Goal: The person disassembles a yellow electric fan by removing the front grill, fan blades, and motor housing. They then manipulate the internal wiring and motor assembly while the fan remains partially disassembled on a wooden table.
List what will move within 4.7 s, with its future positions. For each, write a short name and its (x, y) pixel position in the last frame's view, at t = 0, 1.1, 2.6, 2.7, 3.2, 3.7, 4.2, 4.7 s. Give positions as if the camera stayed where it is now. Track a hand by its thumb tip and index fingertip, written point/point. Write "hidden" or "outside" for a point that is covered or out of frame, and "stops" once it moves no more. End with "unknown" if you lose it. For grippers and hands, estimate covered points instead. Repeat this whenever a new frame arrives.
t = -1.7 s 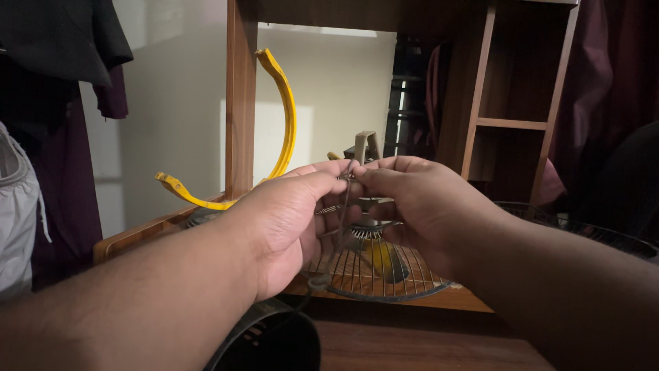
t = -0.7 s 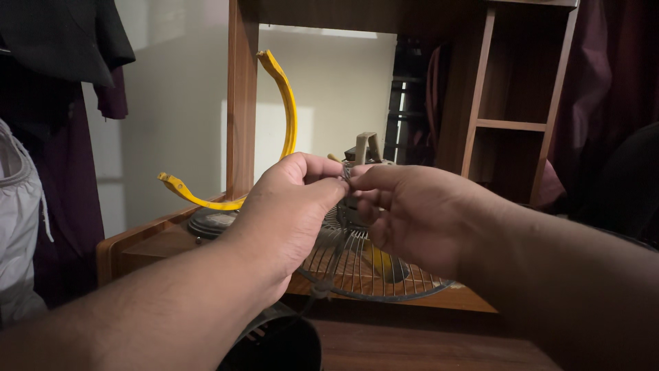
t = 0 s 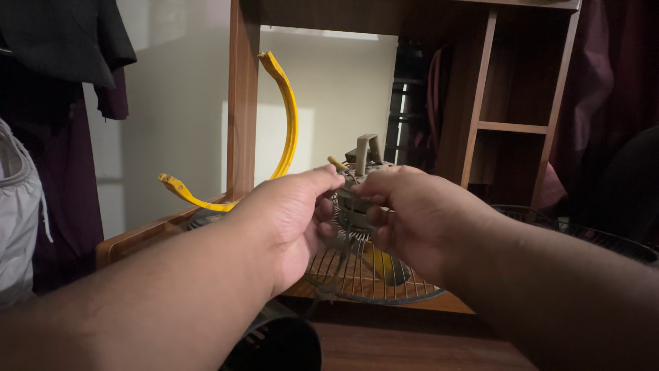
left hand: (339, 173)/(333, 175) (336, 175)/(329, 191) (348, 178)/(346, 198) (348, 179)/(346, 197) (345, 179)/(341, 197) (352, 191)/(356, 205) (347, 190)/(353, 202) (348, 183)/(353, 194)
right hand: (362, 182)/(364, 187) (359, 202)/(356, 204) (363, 190)/(362, 196) (364, 191)/(364, 197) (353, 202)/(333, 207) (361, 180)/(352, 200) (361, 185)/(347, 202) (364, 183)/(348, 207)

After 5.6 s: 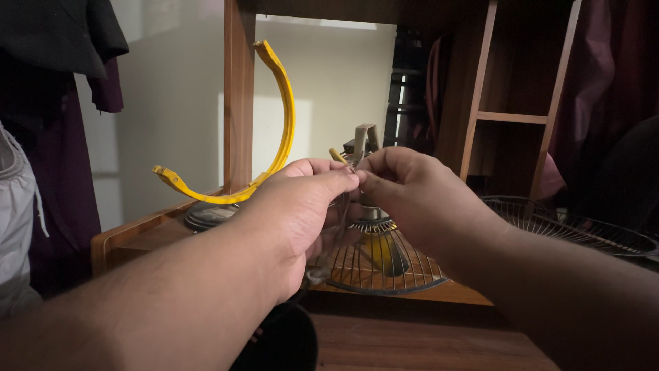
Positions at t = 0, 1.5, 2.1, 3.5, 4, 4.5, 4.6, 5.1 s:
knotted power cord: (317, 273) (325, 251) (327, 264) (325, 294) (326, 293) (323, 289) (323, 289) (324, 297)
left hand: (357, 167)/(353, 175) (367, 167)/(366, 166) (357, 173)/(360, 176) (342, 189)/(342, 198) (353, 189)/(346, 199) (349, 184)/(349, 195) (349, 184)/(349, 196) (341, 190)/(350, 201)
right hand: (355, 176)/(357, 193) (380, 149)/(365, 170) (370, 170)/(367, 175) (371, 189)/(363, 190) (351, 203)/(353, 208) (355, 197)/(356, 201) (358, 192)/(358, 201) (360, 193)/(360, 205)

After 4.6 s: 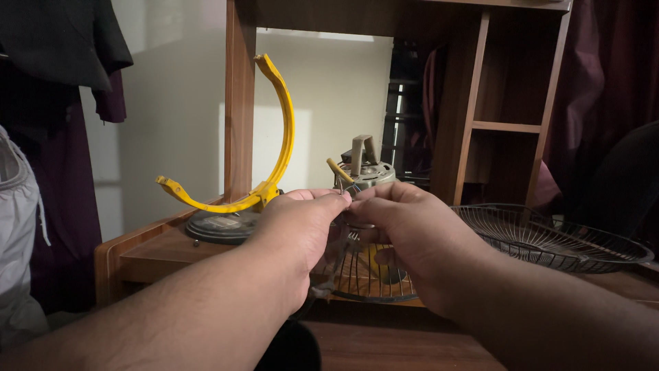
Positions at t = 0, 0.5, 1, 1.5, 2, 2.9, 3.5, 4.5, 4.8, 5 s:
black plastic motor cover: (290, 348) (290, 348) (290, 348) (290, 348) (290, 348) (290, 348) (290, 348) (231, 326) (264, 208) (263, 170)
knotted power cord: (321, 291) (322, 298) (324, 303) (324, 303) (328, 309) hidden hidden hidden (160, 246) (160, 210)
left hand: (345, 190)/(346, 201) (338, 196)/(347, 206) (345, 195)/(354, 207) (345, 199)/(349, 213) (354, 203)/(356, 220) (376, 252)/(372, 252) (307, 200)/(294, 209) (225, 294)/(191, 257) (257, 179)/(234, 162) (270, 135)/(250, 111)
right hand: (354, 197)/(354, 205) (356, 198)/(356, 209) (355, 194)/(354, 206) (356, 190)/(353, 206) (363, 190)/(361, 204) (377, 198)/(372, 210) (443, 243)/(440, 259) (311, 317)/(306, 306) (320, 204)/(313, 200) (294, 184)/(291, 184)

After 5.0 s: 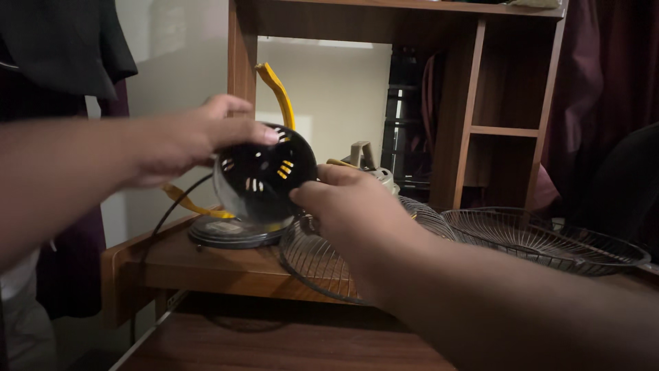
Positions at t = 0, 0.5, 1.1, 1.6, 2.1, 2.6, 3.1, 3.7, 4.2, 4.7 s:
black plastic motor cover: (266, 175) (259, 132) (234, 176) (243, 177) stops
knotted power cord: (165, 216) (184, 180) (184, 225) (194, 239) (192, 238) (201, 226) stops
fan motor with attached wire grill: (371, 179) (371, 179) (371, 179) (371, 179) (371, 179) (371, 179) (366, 225) stops
left hand: (272, 141)/(252, 118) (280, 107)/(280, 109) (235, 138)/(243, 174) (238, 143)/(230, 170) (257, 135)/(237, 147) (341, 186)/(330, 177) (341, 207)/(323, 189) (341, 208)/(327, 189) stops
right hand: (295, 189)/(293, 189) (263, 145)/(277, 150) (240, 175)/(250, 174) (248, 201)/(265, 183) (272, 197)/(274, 182) (393, 234)/(381, 225) (485, 263)/(485, 257) (483, 259)/(463, 250) (469, 264)/(460, 260) (463, 264)/(459, 264)

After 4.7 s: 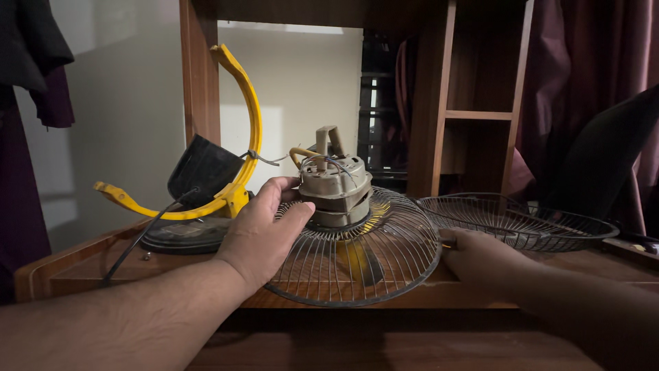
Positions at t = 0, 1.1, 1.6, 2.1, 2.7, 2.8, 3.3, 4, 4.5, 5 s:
fan motor with attached wire grill: (339, 214) (343, 222) (342, 228) (343, 226) (339, 226) (340, 224) (340, 225) (345, 216) (342, 216) (337, 217)
clear-handled screwdriver: hidden hidden hidden hidden (455, 251) (471, 246) (476, 155) (454, 184) (449, 183) (454, 189)
left hand: (308, 205)/(300, 184) (306, 198)/(294, 187) (307, 199)/(299, 184) (309, 200)/(297, 185) (317, 210)/(297, 184) (317, 209)/(295, 183) (319, 213)/(299, 184) (378, 221)/(292, 173) (360, 222)/(292, 179) (334, 226)/(305, 159)
right hand: (443, 256)/(439, 256) (438, 280)/(427, 261) (432, 284)/(423, 262) (440, 283)/(431, 265) (455, 270)/(460, 262) (463, 260)/(470, 245) (497, 125)/(499, 120) (452, 156)/(438, 141) (450, 134)/(441, 136) (452, 145)/(445, 146)

